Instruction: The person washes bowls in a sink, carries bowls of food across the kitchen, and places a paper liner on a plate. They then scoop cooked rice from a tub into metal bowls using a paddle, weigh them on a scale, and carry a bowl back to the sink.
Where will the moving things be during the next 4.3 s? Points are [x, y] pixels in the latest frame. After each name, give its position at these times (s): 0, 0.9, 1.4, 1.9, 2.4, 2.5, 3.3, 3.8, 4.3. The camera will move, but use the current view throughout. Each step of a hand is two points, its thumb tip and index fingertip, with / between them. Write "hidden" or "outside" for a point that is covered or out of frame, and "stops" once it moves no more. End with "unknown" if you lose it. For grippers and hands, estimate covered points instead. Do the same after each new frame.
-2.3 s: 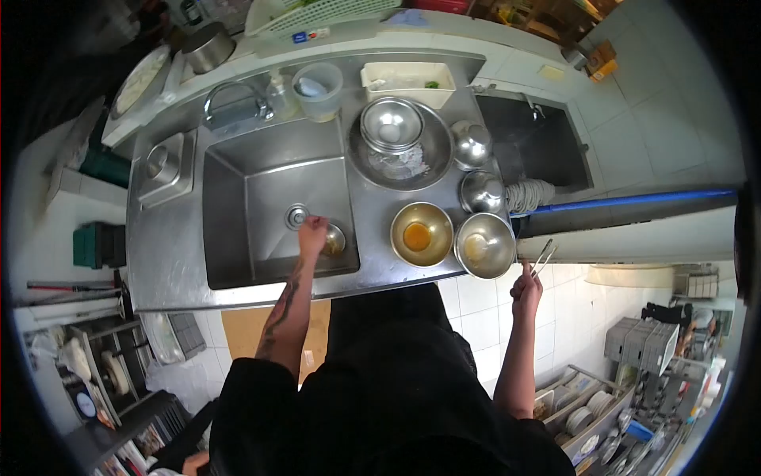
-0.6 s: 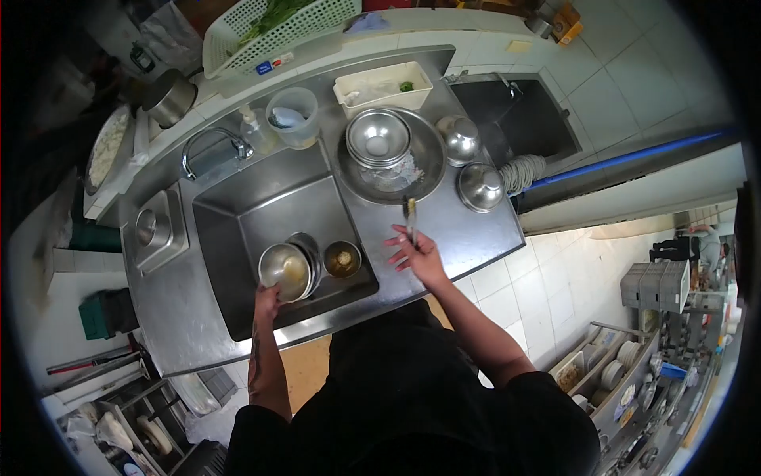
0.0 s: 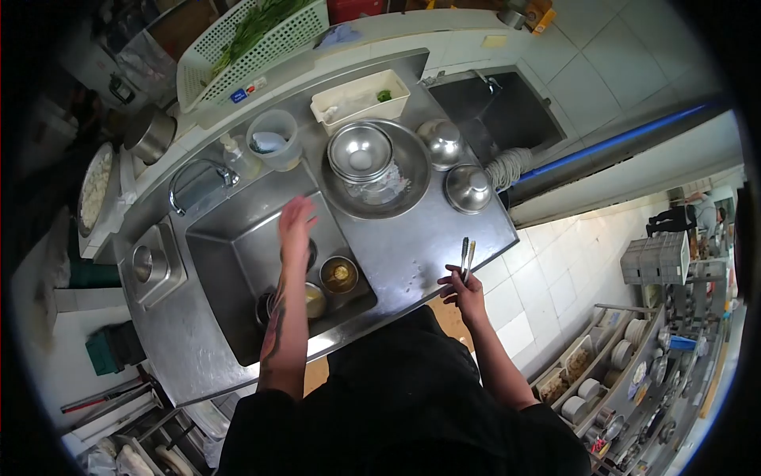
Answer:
metal tongs: [466, 259] [478, 247] [459, 267] [426, 259] [253, 232] [234, 228] hidden hidden [227, 244]
stack of steel bowls: [360, 151] [273, 242] [297, 259] stops
left hand: [304, 201]/[302, 194] [259, 258]/[254, 253] [280, 255]/[277, 260] [273, 178]/[264, 178] [213, 216]/[220, 218] [211, 225]/[224, 225] [228, 235]/[233, 224] [210, 232]/[224, 224] [216, 234]/[220, 224]
right hand: [454, 270]/[447, 265] [464, 258]/[456, 255] [448, 279]/[442, 275] [421, 272]/[418, 269] [258, 243]/[262, 241] [238, 236]/[242, 236] [217, 231]/[227, 229] [229, 239]/[231, 249] [233, 244]/[239, 248]

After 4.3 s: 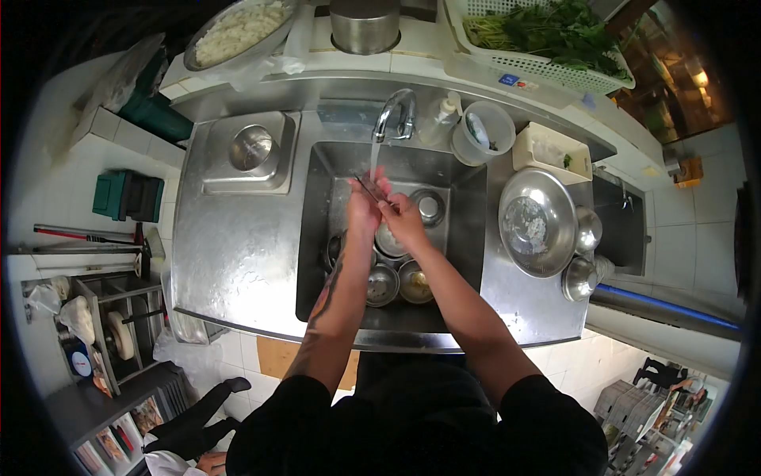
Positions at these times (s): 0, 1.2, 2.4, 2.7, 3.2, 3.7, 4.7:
metal tongs: [373, 194] [402, 210] [458, 445] [461, 465] outside hidden hidden
left hand: [362, 174]/[373, 167] [367, 170]/[369, 167] [525, 345]/[520, 346] [582, 416]/[575, 416] [530, 451]/[530, 446] outside outside
right hand: [382, 199]/[383, 206] [410, 217]/[400, 225] outside/[563, 473] [454, 471]/[451, 469] outside outside outside

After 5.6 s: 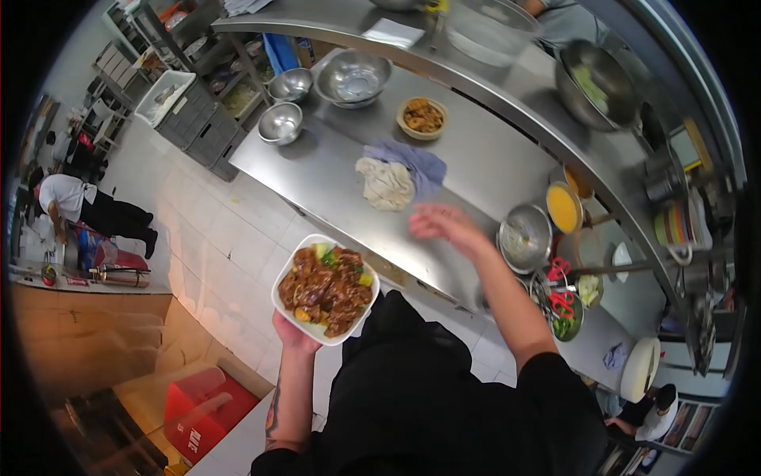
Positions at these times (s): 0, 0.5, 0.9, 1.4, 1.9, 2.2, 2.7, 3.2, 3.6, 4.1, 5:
white square dish of stir-fried meat: [325, 289] [236, 244] [176, 198] [121, 167] [102, 141] [95, 131] [77, 156] [64, 191] [76, 173] [93, 143] [81, 159]
beige clay pot of food: [422, 118] [428, 121] [431, 122] [203, 128] [135, 108] [132, 109] [116, 120] [87, 160] [88, 159] [103, 137] [92, 152]
left hand: [283, 292]/[308, 270] [207, 256]/[220, 233] [156, 212]/[166, 194] [110, 176]/[118, 164] [94, 150]/[99, 141] [88, 140]/[93, 131] [73, 163]/[74, 159] [61, 195]/[61, 195] [74, 174]/[73, 178] [92, 142]/[91, 147] [78, 162]/[78, 164]
right hand: [428, 208]/[417, 206] [445, 127]/[441, 132] [456, 132]/[455, 137] [214, 126]/[218, 129] [141, 100]/[141, 103] [136, 103]/[136, 106] [118, 113]/[119, 115] [86, 152]/[87, 154] [86, 150]/[86, 153] [100, 128]/[101, 131] [89, 143]/[90, 146]

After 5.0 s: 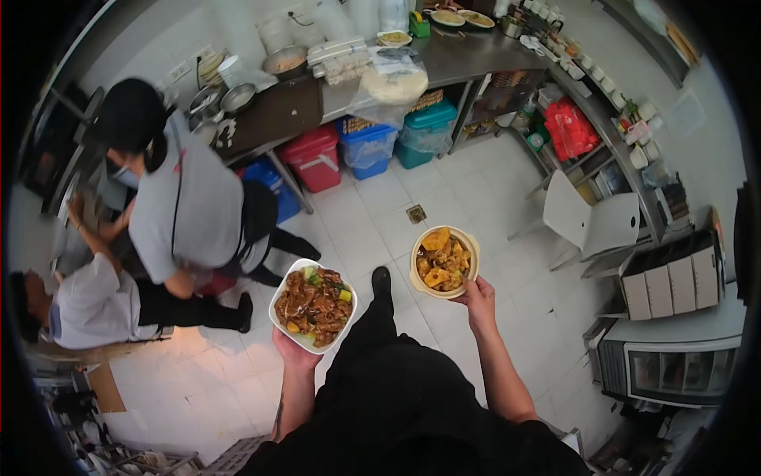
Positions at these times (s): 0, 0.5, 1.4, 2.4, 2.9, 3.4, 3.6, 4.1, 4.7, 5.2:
white square dish of stir-fried meat: [313, 306] [356, 115] [437, 66] [441, 66] hidden hidden hidden hidden hidden hidden
beige clay pot of food: [445, 261] [452, 114] [429, 56] [429, 56] [429, 56] hidden hidden hidden hidden hidden
left hand: [277, 306]/[300, 283] [325, 109]/[346, 101] unknown
right hand: [467, 276]/[458, 271] [470, 108]/[465, 113] [455, 55]/[448, 63] [458, 77]/[454, 79] [379, 246]/[379, 249] [329, 415]/[332, 414] [378, 427]/[379, 426] [262, 390]/[262, 384] [276, 430]/[277, 423] [310, 463]/[312, 459]

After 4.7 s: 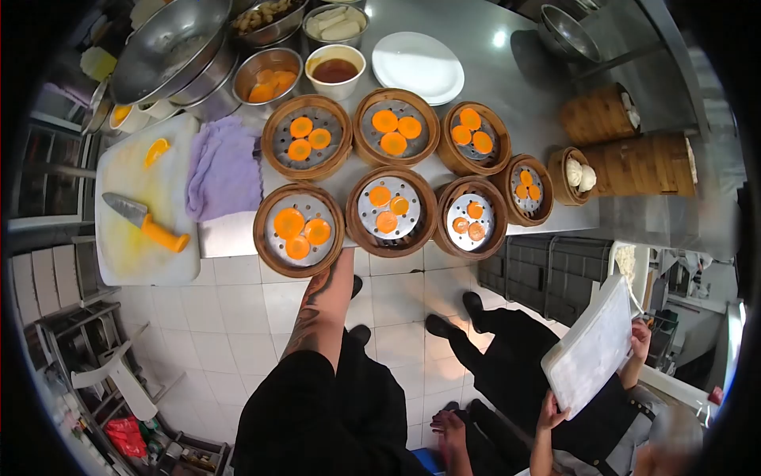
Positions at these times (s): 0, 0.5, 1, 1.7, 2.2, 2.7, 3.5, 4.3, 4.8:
small round white plate: hidden [320, 301] [95, 332] [90, 259] [89, 257] [89, 256] [65, 265] stops
left hand: [369, 179]/[362, 173] [300, 300]/[293, 299] [108, 325]/[105, 324] [101, 261]/[99, 259] [101, 257]/[97, 251] [100, 259]/[97, 251] [104, 323]/[103, 312] [41, 283]/[42, 273] [45, 291]/[42, 279]
right hand: [442, 413]/[438, 410] [424, 396]/[421, 388] [230, 382]/[234, 378] unknown

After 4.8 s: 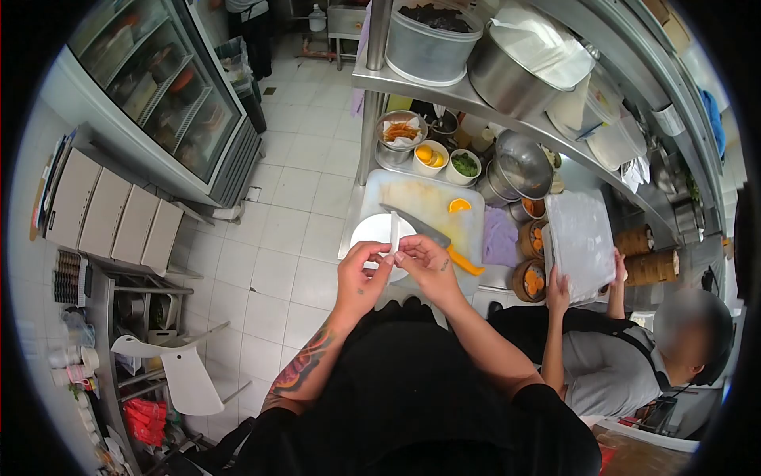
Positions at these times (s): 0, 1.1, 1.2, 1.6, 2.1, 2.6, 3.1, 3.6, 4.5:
small round white plate: [383, 243] [383, 243] [383, 243] [387, 245] [383, 258] [353, 362] outside outside outside
white paper liner: [394, 232] [387, 249] [387, 249] [386, 250] [384, 259] [357, 350] [333, 463] outside outside
left hand: [390, 256]/[390, 244] [362, 250]/[360, 234] [369, 254]/[371, 237] [364, 251]/[361, 238] [352, 267]/[346, 263] [343, 373]/[335, 374] outside outside outside
right hand: [398, 253]/[399, 243] [412, 251]/[414, 240] [409, 256]/[410, 243] [413, 258]/[418, 247] [408, 261]/[414, 251] [376, 327]/[374, 315] [330, 450]/[323, 443] outside outside

